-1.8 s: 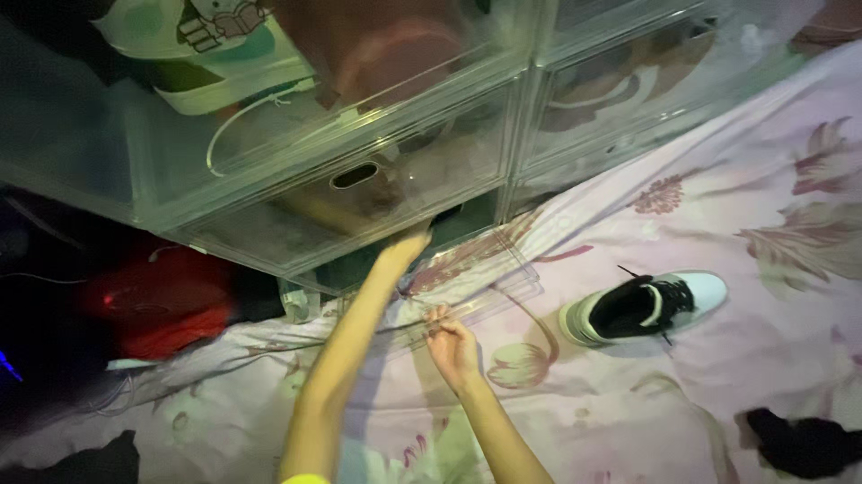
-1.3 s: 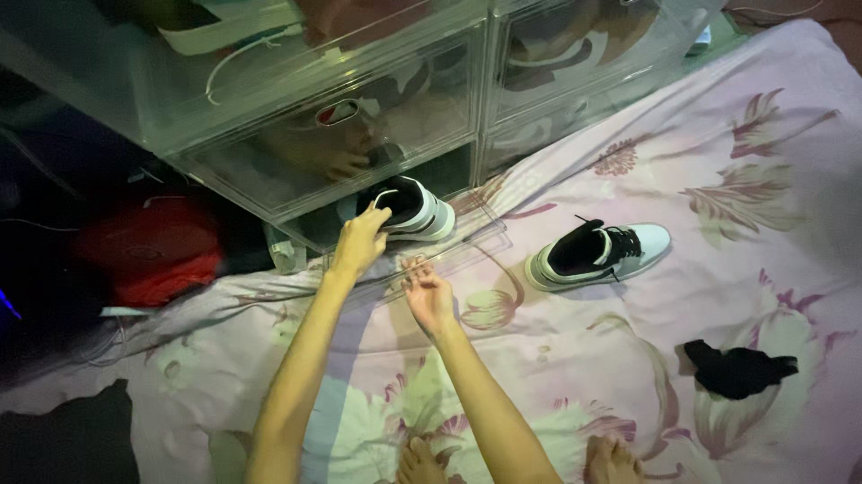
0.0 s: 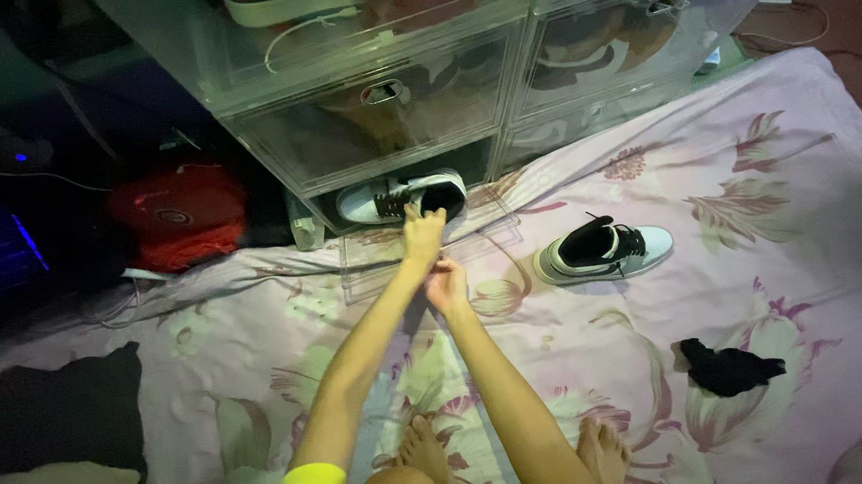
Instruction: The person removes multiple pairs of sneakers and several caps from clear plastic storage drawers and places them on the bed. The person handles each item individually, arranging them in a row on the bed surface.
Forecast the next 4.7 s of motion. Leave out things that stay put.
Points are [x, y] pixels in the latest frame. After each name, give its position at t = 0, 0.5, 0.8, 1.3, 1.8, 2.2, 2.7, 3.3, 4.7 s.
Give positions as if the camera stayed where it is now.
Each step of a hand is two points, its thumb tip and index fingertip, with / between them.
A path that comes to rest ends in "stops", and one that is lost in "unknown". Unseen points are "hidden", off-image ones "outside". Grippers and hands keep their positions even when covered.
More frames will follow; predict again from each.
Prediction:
gray sneaker with black laces: [605, 251] [605, 251] [605, 251] [605, 251] [605, 251] [639, 233] outside outside outside
gray sneaker with black laces: [401, 199] [534, 246] [657, 276] [618, 208] [614, 218] [566, 239] [724, 199] outside outside
clear plastic shoe box door: [428, 250] [401, 259] [408, 240] [379, 198] stops
left hand: [434, 223]/[436, 217] [505, 304]/[520, 297] [587, 281]/[591, 258] [571, 197]/[578, 169] [601, 213]/[603, 176] [552, 234]/[551, 201] [696, 193]/[732, 192] outside outside
right hand: [439, 264]/[434, 251] [433, 264]/[429, 255] [436, 264]/[431, 256] [660, 343]/[647, 320] [655, 230]/[660, 227] [609, 256]/[623, 253] outside outside outside

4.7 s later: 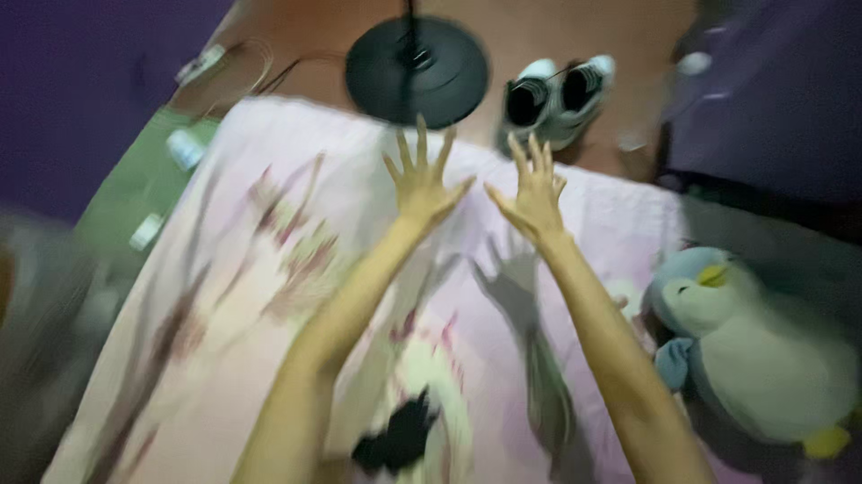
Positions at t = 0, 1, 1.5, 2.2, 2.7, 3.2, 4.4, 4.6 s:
gray and white high-top sneaker: hidden hidden hidden [114, 352] [18, 426] outside [3, 422] outside
clear plastic shoe box door: [112, 352] [112, 352] [157, 334] [226, 351] [214, 344] [221, 342] [197, 347] [196, 349]
left hand: [474, 182]/[452, 128] outside outside [146, 360]/[146, 361] [127, 373]/[115, 366] [125, 389]/[84, 383] [138, 419]/[127, 405] outside
right hand: [486, 191]/[514, 138] [140, 354]/[134, 316] [167, 303]/[175, 307] [236, 327]/[242, 334] [226, 332]/[232, 336] [234, 332]/[238, 337] [224, 338]/[218, 342] [220, 356]/[209, 347]

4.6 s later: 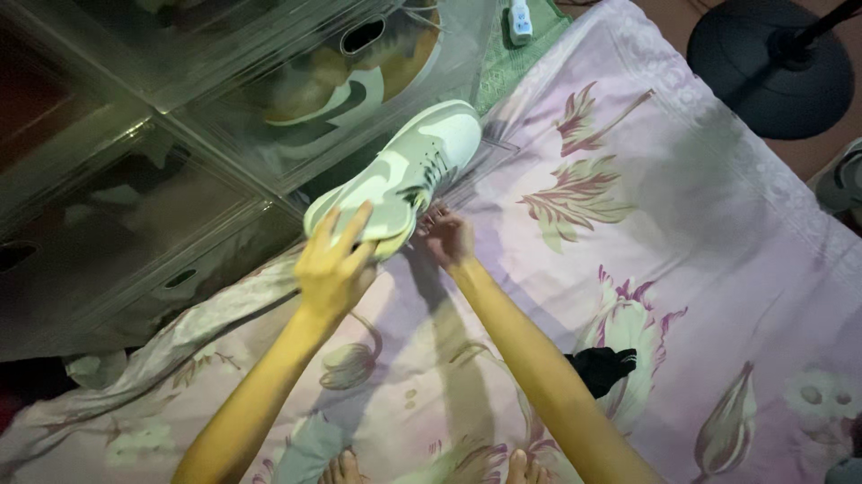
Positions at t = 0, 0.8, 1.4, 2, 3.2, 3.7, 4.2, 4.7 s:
gray and white high-top sneaker: [396, 181] [704, 171] [836, 121] [861, 136] outside stops
clear plastic shoe box door: [438, 202] hidden hidden hidden [400, 159] [426, 199] [443, 212] [439, 212]
left hand: [368, 256]/[367, 245] [698, 190]/[700, 150] outside outside [435, 180]/[412, 145] [441, 220]/[434, 198] [455, 246]/[448, 227] [454, 251]/[450, 228]
right hand: [441, 219]/[437, 206] [721, 290]/[725, 275] [728, 316]/[746, 304] [720, 308]/[741, 295] [517, 159]/[516, 133] [412, 191]/[403, 180] [398, 183]/[403, 168] [352, 158]/[354, 149]

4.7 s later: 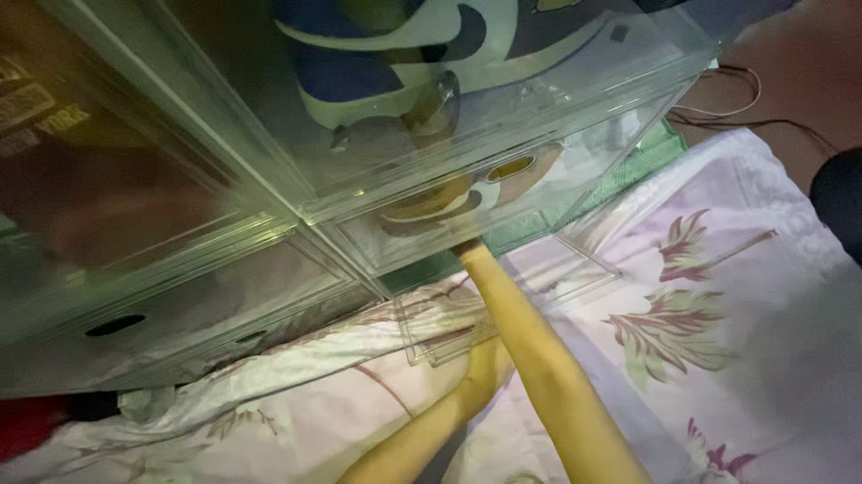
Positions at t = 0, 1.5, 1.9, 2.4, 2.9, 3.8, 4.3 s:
gray and white high-top sneaker: hidden [617, 353] outside outside outside outside outside
clear plastic shoe box door: [509, 302] [494, 327] [497, 259] stops
left hand: [517, 346]/[516, 320] [511, 335]/[515, 299] [559, 316]/[572, 274] outside outside outside outside
right hand: [432, 227]/[436, 218] [591, 351]/[589, 348] outside outside outside outside outside

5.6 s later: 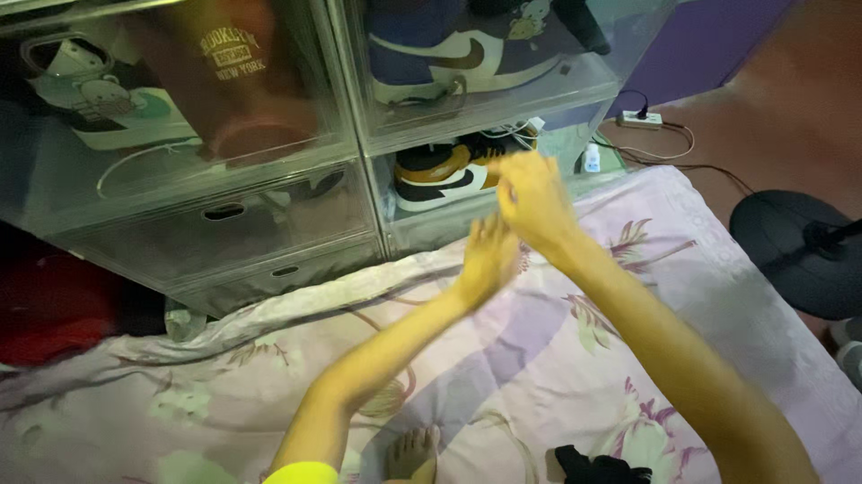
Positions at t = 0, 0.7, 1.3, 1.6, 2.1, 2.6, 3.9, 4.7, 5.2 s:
yellow, black and white sneaker: [451, 175] [466, 164] [455, 167] [489, 190] [495, 191] [563, 262] [729, 347] [766, 325] [771, 235]
clear plastic shoe box door: [492, 229] [499, 249] stops
left hand: [511, 247]/[513, 222] [491, 331]/[499, 313] [413, 241]/[418, 229] [446, 192]/[439, 171] [495, 207]/[491, 175] [485, 138]/[472, 138] [521, 193]/[460, 162] [623, 313]/[625, 267] [645, 281]/[654, 235]
right hand: [501, 189]/[490, 173] [419, 181]/[436, 152] [424, 167]/[441, 153] [500, 220]/[501, 199] [491, 259]/[498, 244] [590, 283]/[602, 282] [793, 395]/[827, 400] [857, 354]/[861, 344] [796, 248]/[806, 249]

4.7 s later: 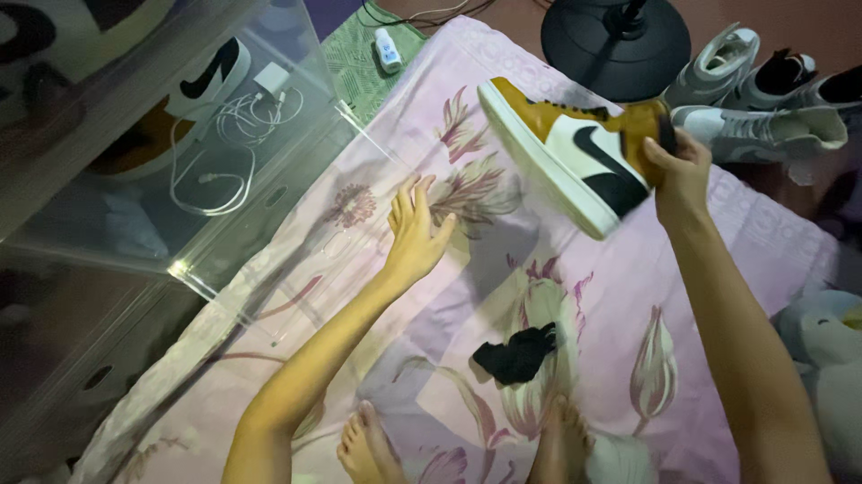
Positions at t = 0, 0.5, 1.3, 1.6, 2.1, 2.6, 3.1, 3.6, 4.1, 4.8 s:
yellow, black and white sneaker: [579, 151] [555, 56] [576, 42] [570, 54] stops
yellow, black and white sneaker: [175, 110] [175, 110] [175, 110] [175, 110] [215, 83] [254, 56] [221, 127] [471, 107] outside [624, 7]
left hand: [454, 220]/[432, 177] [457, 178]/[439, 129] [436, 153]/[432, 112] [424, 155]/[405, 107] [262, 162]/[213, 130] [275, 181]/[225, 136] [280, 190]/[253, 168] [394, 190]/[394, 153] [540, 91]/[558, 27] [488, 130]/[478, 66]
right hand: [645, 141]/[647, 129] [577, 60]/[584, 56] [598, 57]/[597, 54] [509, 85]/[509, 52] [259, 105]/[266, 90] [258, 89]/[261, 86] [311, 156]/[280, 146] [530, 156]/[509, 140] [651, 32]/[646, 26] [542, 78]/[551, 32]

